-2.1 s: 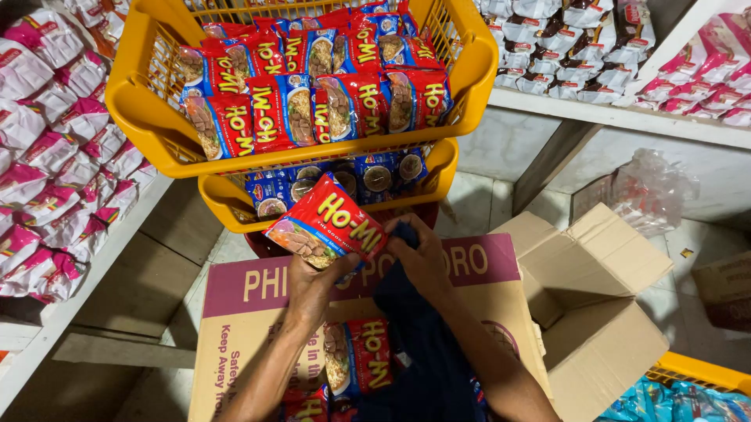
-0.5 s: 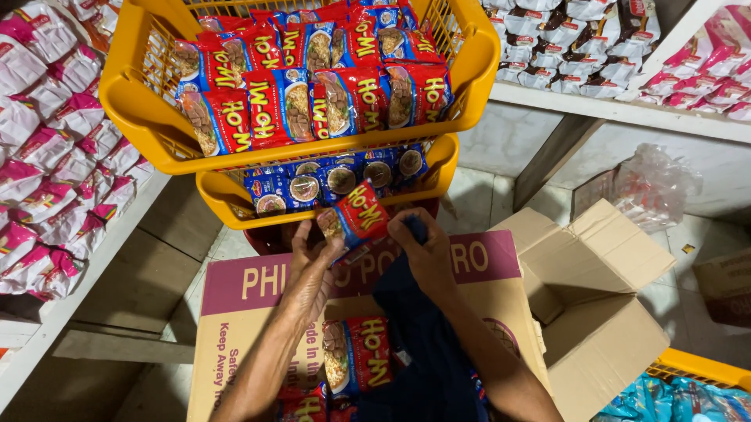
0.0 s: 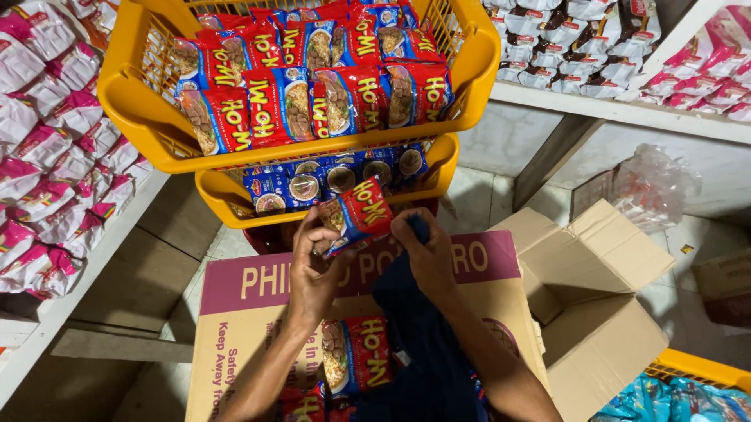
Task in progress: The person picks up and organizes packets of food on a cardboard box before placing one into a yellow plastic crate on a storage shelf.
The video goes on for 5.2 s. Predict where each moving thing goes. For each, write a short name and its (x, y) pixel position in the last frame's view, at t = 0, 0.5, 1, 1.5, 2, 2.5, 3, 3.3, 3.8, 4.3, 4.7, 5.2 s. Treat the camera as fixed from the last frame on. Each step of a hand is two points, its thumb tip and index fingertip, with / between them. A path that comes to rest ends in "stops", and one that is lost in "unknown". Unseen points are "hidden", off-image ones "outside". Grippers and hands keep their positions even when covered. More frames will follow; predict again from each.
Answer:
red and blue Ho-Mi noodle packet: (356, 217) (361, 224) (362, 234) (355, 240) (356, 243) (352, 237) (351, 235) (344, 232) (362, 210) (310, 221) (321, 223) (327, 227)
left hand: (351, 250)/(333, 239) (352, 248)/(340, 235) (338, 246)/(337, 245) (332, 242)/(329, 243) (344, 246)/(341, 240) (329, 245)/(328, 245) (357, 262)/(367, 260) (361, 266)/(371, 261) (333, 247)/(339, 247) (311, 238)/(311, 234) (330, 235)/(322, 231) (336, 231)/(328, 234)
right hand: (397, 218)/(397, 227) (397, 218)/(398, 231) (394, 219)/(392, 229) (381, 228)/(386, 222) (385, 227)/(386, 229) (375, 231)/(376, 241) (375, 230)/(374, 226) (381, 223)/(373, 230) (397, 212)/(397, 201) (383, 234)/(376, 215) (413, 216)/(380, 204) (412, 215)/(391, 196)

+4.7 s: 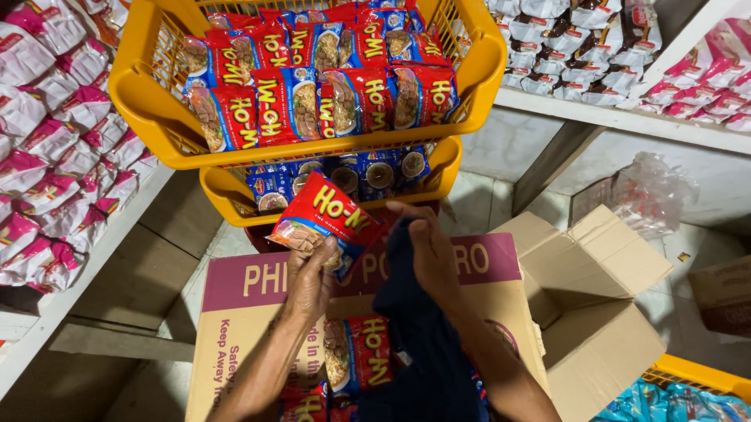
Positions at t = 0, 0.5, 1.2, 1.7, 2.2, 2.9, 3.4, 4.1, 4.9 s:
red and blue Ho-Mi noodle packet: (326, 223) (332, 226) (347, 238) (333, 225) (328, 219) (323, 221) stops
dark blue cloth: (420, 328) (419, 329) (417, 331) (417, 352) (421, 357) (417, 368) (417, 369) (421, 360) (422, 363)
left hand: (335, 235)/(327, 231) (341, 231)/(333, 233) (355, 234)/(339, 237) (325, 234)/(335, 236) (308, 231)/(324, 238) (290, 216)/(327, 230) (291, 212)/(328, 219) (302, 221)/(322, 221) (294, 222)/(315, 221)
right hand: (419, 218)/(385, 205) (417, 217)/(397, 197) (404, 224)/(388, 210) (345, 279)/(340, 242) (340, 271)/(324, 261) (336, 285)/(315, 277) (339, 281)/(322, 273) (360, 261)/(340, 258) (346, 267)/(334, 261)

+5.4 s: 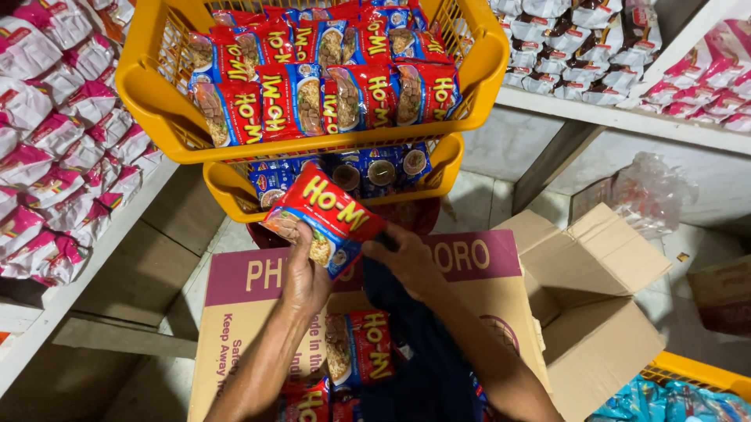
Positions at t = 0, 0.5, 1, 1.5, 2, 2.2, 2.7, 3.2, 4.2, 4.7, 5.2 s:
red and blue Ho-Mi noodle packet: (323, 219) (326, 228) (330, 236) (324, 250) (337, 252) (337, 248) (351, 248) (352, 251) (356, 244) (357, 248) (360, 251)
dark blue cloth: (413, 340) (419, 348) (419, 361) (423, 362) (423, 342) (424, 363) (425, 359) (429, 354) (428, 354) (426, 344) (426, 335)
left hand: (303, 227)/(323, 217) (300, 225)/(318, 219) (308, 218)/(338, 226) (284, 221)/(339, 235) (306, 228)/(332, 234) (293, 231)/(333, 234) (360, 265)/(358, 244) (360, 279)/(359, 255) (374, 279)/(371, 237) (368, 278)/(368, 233) (378, 279)/(368, 239)
right hand: (360, 239)/(366, 229) (361, 257)/(359, 244) (349, 278)/(326, 277) (336, 281)/(322, 255) (369, 247)/(345, 230) (330, 305)/(325, 260) (365, 257)/(335, 241) (368, 258)/(344, 250) (372, 252)/(341, 244) (384, 238)/(355, 238) (400, 225)/(377, 221)

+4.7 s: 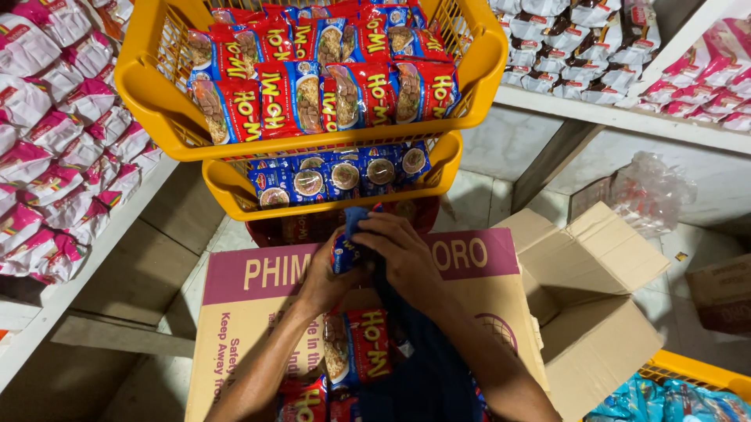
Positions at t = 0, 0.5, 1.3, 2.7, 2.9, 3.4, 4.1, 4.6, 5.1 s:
red and blue Ho-Mi noodle packet: (353, 245) (357, 248) (350, 257) (330, 235) (320, 229) (308, 226) (300, 220) (307, 227) (333, 237)
dark blue cloth: (422, 340) (423, 331) (428, 334) (426, 347) (426, 348) (425, 346) (423, 364) (426, 350) (423, 339)
left hand: (365, 275)/(365, 230) (374, 276)/(364, 236) (367, 253)/(361, 245) (308, 221)/(341, 220) (294, 214)/(327, 215) (296, 217)/(311, 217) (270, 214)/(292, 213) (301, 219)/(308, 217) (338, 233)/(341, 226)
right hand: (380, 235)/(351, 235) (396, 222)/(373, 218) (394, 227)/(374, 217) (347, 259)/(335, 236) (356, 251)/(336, 236) (362, 248)/(343, 232) (324, 300)/(312, 273) (356, 252)/(337, 239) (386, 229)/(361, 220)

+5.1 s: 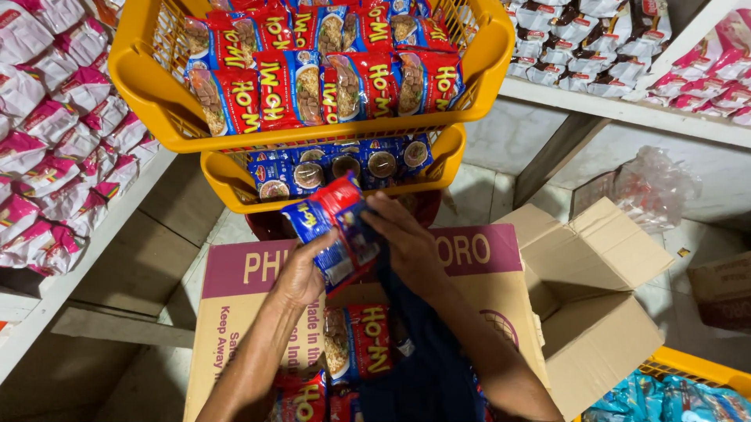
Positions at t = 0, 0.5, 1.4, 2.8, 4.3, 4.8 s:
red and blue Ho-Mi noodle packet: (332, 231) (314, 227) (337, 231) (331, 221) (339, 237) (349, 238)
dark blue cloth: (422, 334) (423, 333) (420, 339) (424, 361) (424, 339) (424, 335)
left hand: (337, 228)/(340, 220) (310, 222)/(311, 215) (295, 209)/(335, 205) (291, 212)/(343, 211) (326, 221)/(335, 222) (342, 232)/(343, 235)
right hand: (385, 223)/(360, 214) (373, 233)/(357, 218) (363, 239)/(351, 220) (349, 260)/(323, 251) (378, 228)/(362, 212) (389, 222)/(366, 203)

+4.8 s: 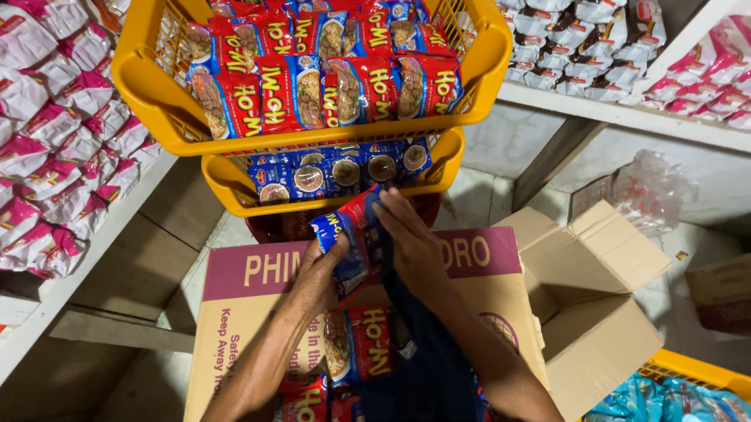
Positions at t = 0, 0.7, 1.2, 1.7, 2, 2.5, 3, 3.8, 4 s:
red and blue Ho-Mi noodle packet: (352, 239) (356, 239) (348, 230) (360, 222) (348, 204) (358, 226) (354, 229) (331, 210) (329, 199)
dark blue cloth: (427, 335) (421, 326) (424, 338) (425, 338) (424, 334) (424, 330) (421, 330) (408, 307) (410, 302)
left hand: (345, 233)/(346, 235) (376, 262)/(363, 228) (365, 250)/(358, 238) (299, 218)/(341, 199) (334, 239)/(303, 184) (347, 243)/(343, 214) (340, 228)/(342, 204) (322, 214)/(324, 202) (318, 204)/(319, 186)
right hand: (393, 223)/(371, 204) (377, 234)/(385, 198) (388, 230)/(387, 234) (391, 235)/(387, 236) (381, 230)/(377, 218) (399, 215)/(402, 200) (394, 219)/(386, 207) (364, 252)/(349, 234) (365, 255)/(352, 237)

